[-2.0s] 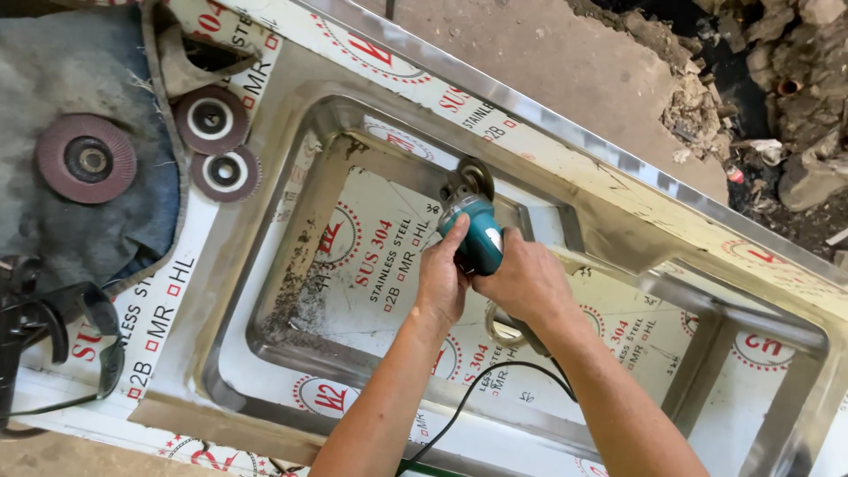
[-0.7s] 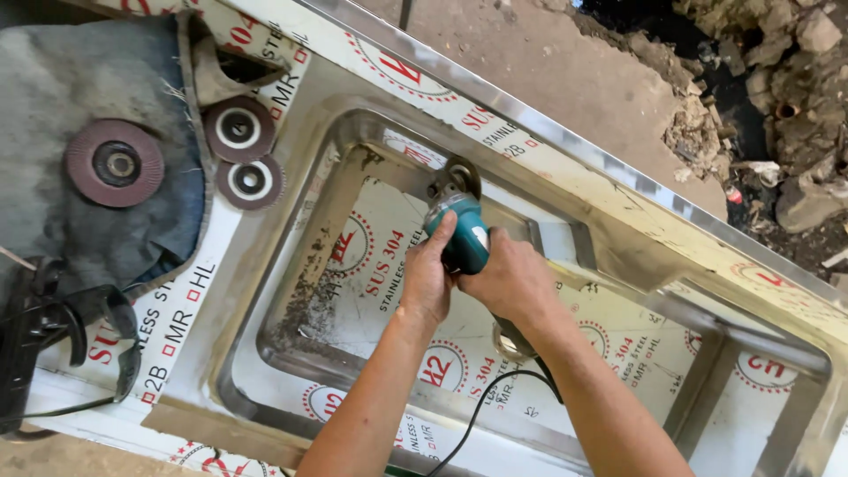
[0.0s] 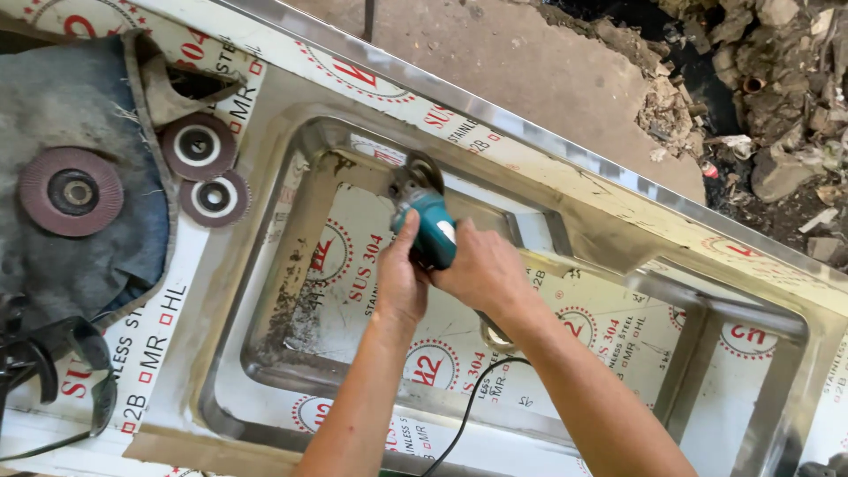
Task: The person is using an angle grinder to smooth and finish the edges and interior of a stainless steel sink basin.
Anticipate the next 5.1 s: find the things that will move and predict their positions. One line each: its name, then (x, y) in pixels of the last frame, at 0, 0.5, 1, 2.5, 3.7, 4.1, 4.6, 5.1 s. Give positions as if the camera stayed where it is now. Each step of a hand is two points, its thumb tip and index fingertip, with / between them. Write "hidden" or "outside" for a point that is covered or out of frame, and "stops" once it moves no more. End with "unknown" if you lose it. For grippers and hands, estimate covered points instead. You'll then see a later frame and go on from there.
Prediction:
teal angle grinder with small brown disc: (432, 233) (519, 269) (514, 267) (563, 309) (657, 446) (695, 463) (707, 422) (719, 352)
left hand: (405, 216)/(429, 220) (503, 251)/(517, 257) (496, 249)/(509, 253) (564, 282)/(562, 295) (672, 431)/(658, 429) (697, 451)/(689, 445) (704, 412)/(700, 406) (708, 341)/(706, 343)
right hand: (426, 274)/(462, 245) (511, 307)/(542, 283) (507, 308)/(537, 277) (543, 340)/(574, 330) (634, 474)/(657, 438) outside/(704, 445) (710, 459)/(723, 405) (716, 385)/(739, 359)

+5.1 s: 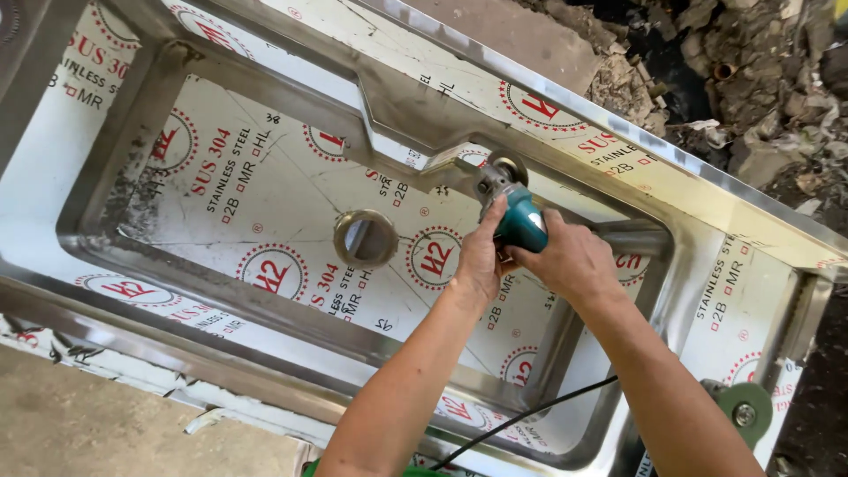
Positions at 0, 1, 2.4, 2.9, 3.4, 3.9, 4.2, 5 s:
teal angle grinder with small brown disc: (521, 223) (475, 201) (509, 203) (504, 202) (536, 223) (534, 221) (496, 200) (517, 215)
left hand: (500, 202)/(519, 222) (448, 188)/(472, 197) (493, 181)/(507, 199) (485, 182)/(501, 200) (518, 197)/(533, 213) (520, 196)/(532, 215) (477, 177)/(493, 195) (497, 190)/(512, 211)
right hand: (512, 257)/(547, 234) (482, 233)/(498, 192) (505, 232)/(534, 205) (498, 232)/(531, 209) (529, 252)/(563, 230) (527, 249)/(560, 228) (493, 230)/(523, 208) (506, 243)/(543, 225)

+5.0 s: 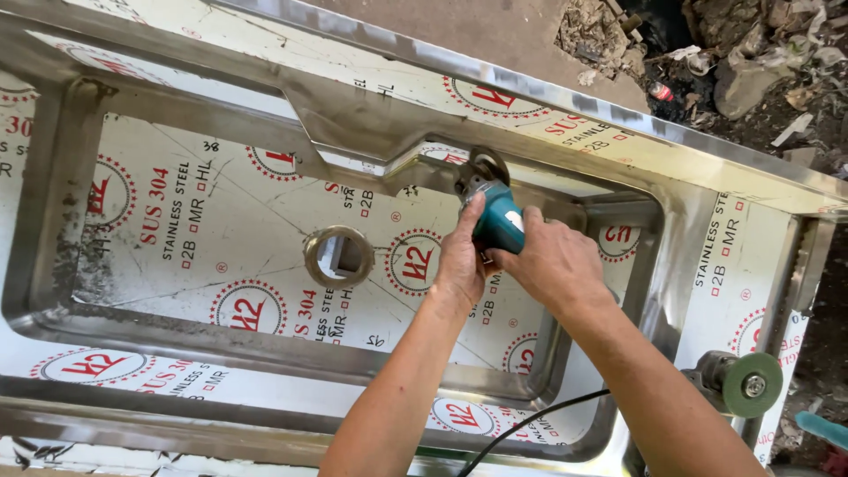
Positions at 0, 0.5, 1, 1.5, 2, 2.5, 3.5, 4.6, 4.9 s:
teal angle grinder with small brown disc: (500, 221) (511, 229) (570, 249) (616, 269) (624, 281) (615, 280) (600, 314) (522, 475) outside
left hand: (472, 199)/(495, 212) (486, 209)/(505, 211) (548, 225)/(561, 231) (604, 242)/(612, 256) (623, 248)/(616, 268) (629, 245)/(611, 268) (620, 280)/(596, 304) (544, 444)/(522, 458) (538, 476)/outside
right hand: (489, 258)/(529, 230) (513, 266)/(542, 232) (569, 286)/(601, 252) (604, 301)/(644, 288) (603, 302)/(650, 296) (597, 293)/(637, 293) (575, 325)/(634, 320) outside outside

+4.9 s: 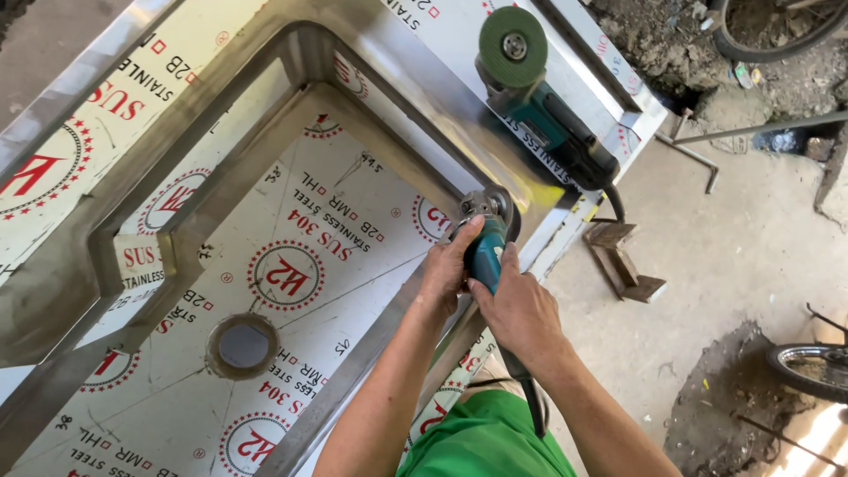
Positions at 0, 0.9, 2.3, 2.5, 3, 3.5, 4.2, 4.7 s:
teal angle grinder with small brown disc: (488, 258) (435, 213) (445, 236) (466, 269) (439, 320) (390, 439) outside outside
left hand: (475, 221)/(485, 246) (416, 174)/(436, 205) (427, 199)/(446, 232) (450, 229)/(464, 258) (423, 290)/(431, 301) (357, 438)/(371, 405) outside outside
right hand: (473, 283)/(518, 245) (420, 240)/(463, 195) (432, 266)/(475, 220) (452, 294)/(493, 254) (429, 361)/(451, 306) outside/(390, 406) outside outside

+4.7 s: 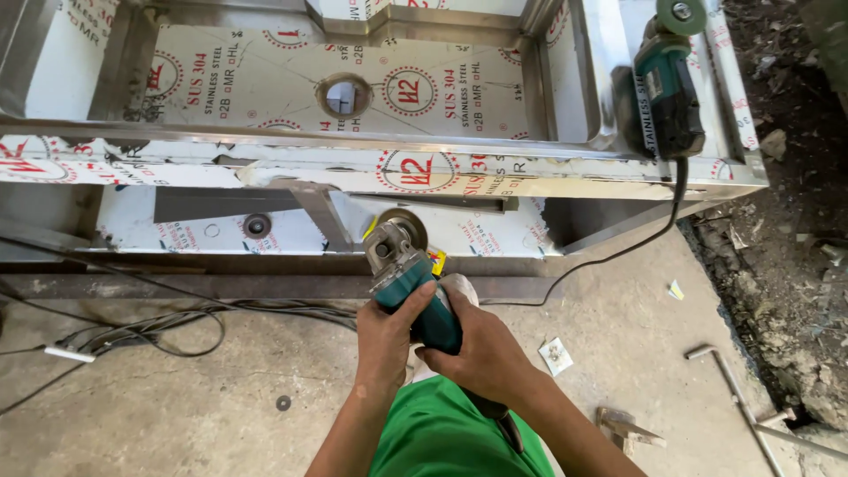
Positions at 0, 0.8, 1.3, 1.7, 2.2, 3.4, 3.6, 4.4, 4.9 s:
teal angle grinder with small brown disc: (424, 307) (479, 150) (487, 111) (483, 80) (478, 94) outside outside outside outside
left hand: (426, 287)/(423, 282) (476, 125)/(469, 139) (480, 94)/(475, 106) (482, 58)/(476, 73) (468, 72)/(465, 83) outside outside outside outside
right hand: (422, 357)/(445, 284) (499, 197)/(507, 153) (506, 146)/(516, 112) (502, 111)/(518, 92) (505, 127)/(513, 102) outside outside outside outside

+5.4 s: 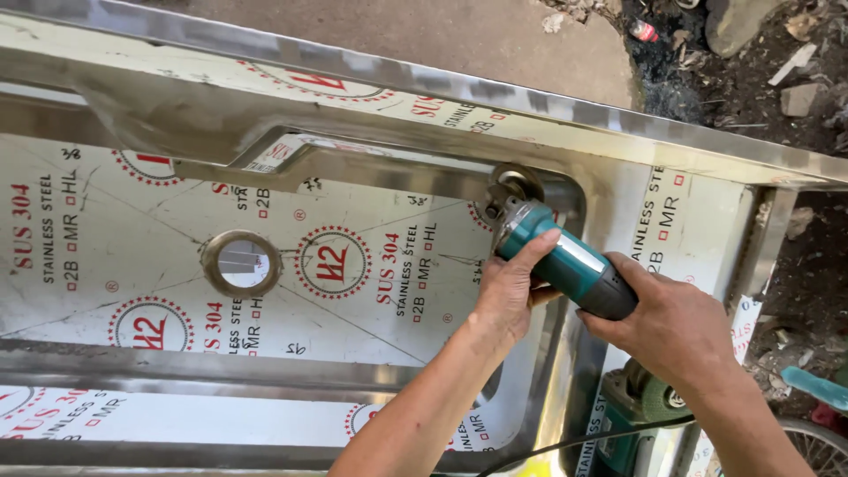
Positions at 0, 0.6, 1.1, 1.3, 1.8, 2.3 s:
teal angle grinder with small brown disc: (555, 258) (469, 227) (379, 265) (385, 360) outside outside
left hand: (551, 236)/(549, 235) (446, 207)/(459, 209) (358, 252)/(372, 237) (367, 345)/(377, 326) (363, 476)/(365, 442) outside
right hand: (586, 322)/(607, 256) (506, 288)/(523, 209) (425, 333)/(438, 247) (415, 427)/(435, 344) outside/(423, 468) outside

